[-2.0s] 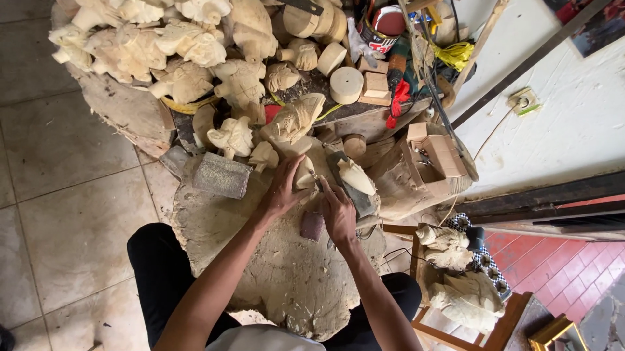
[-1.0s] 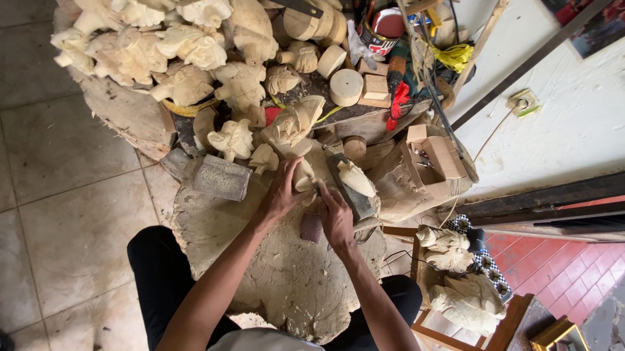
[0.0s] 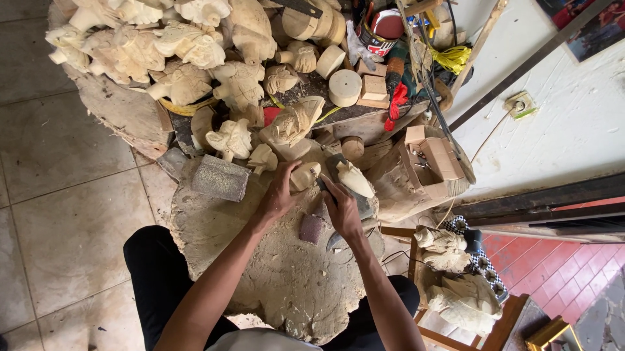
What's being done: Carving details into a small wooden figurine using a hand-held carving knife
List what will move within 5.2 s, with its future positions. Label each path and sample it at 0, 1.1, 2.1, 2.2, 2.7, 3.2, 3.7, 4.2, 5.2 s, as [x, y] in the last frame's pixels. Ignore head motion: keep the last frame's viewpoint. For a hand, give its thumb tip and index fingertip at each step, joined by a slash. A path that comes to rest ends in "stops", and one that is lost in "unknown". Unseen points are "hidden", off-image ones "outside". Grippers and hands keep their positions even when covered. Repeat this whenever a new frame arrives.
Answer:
right hand: [323, 192]/[321, 177] [326, 196]/[318, 183] [327, 193]/[318, 184] [328, 190]/[320, 178] [331, 187]/[323, 175] [332, 182]/[323, 175] [334, 179]/[327, 175] [334, 181]/[323, 173] [334, 185]/[322, 177]

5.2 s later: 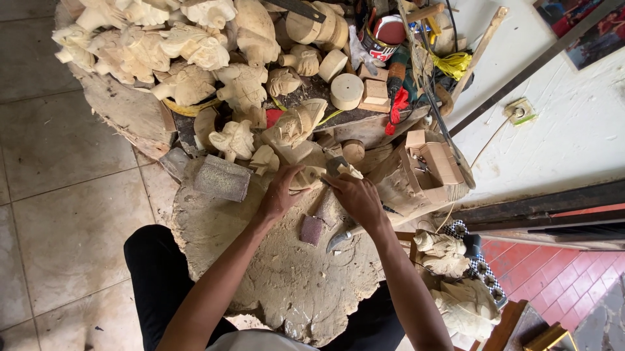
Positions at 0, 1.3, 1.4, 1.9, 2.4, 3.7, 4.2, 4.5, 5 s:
dark-handled carving knife: [326, 180] [329, 179] [331, 178] [331, 176] [332, 179] [336, 191] [332, 187] [328, 186] [324, 186]
left hand: [310, 191]/[304, 167] [309, 192]/[304, 168] [310, 191]/[305, 167] [305, 186]/[309, 162] [306, 188]/[313, 163] [322, 192]/[311, 154] [318, 194]/[306, 155] [317, 188]/[306, 149] [316, 190]/[304, 149]
right hand: [334, 188]/[323, 180] [332, 183]/[322, 176] [333, 182]/[323, 175] [334, 182]/[324, 170] [336, 185]/[326, 174] [334, 203]/[333, 181] [335, 195]/[330, 176] [332, 197]/[325, 180] [330, 198]/[322, 182]

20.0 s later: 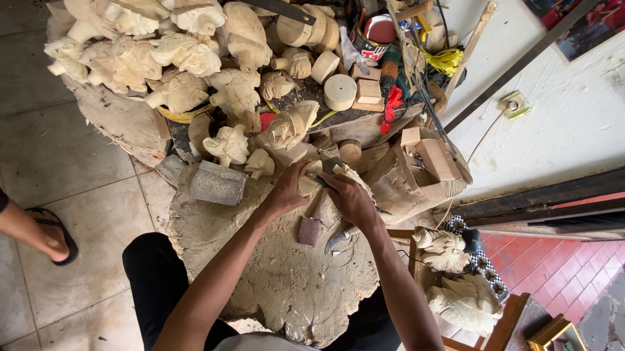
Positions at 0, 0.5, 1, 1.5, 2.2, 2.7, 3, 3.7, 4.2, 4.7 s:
dark-handled carving knife: [322, 181] [330, 173] [322, 179] [329, 172] [327, 172] [325, 176] [331, 176] [324, 183] [319, 190] [317, 194]
right hand: [327, 191]/[320, 177] [331, 182]/[328, 166] [326, 191]/[321, 177] [334, 180]/[329, 166] [329, 182]/[325, 166] [327, 184]/[323, 167] [332, 188]/[331, 170] [327, 190]/[322, 176] [321, 199]/[318, 185] [320, 202]/[314, 187]

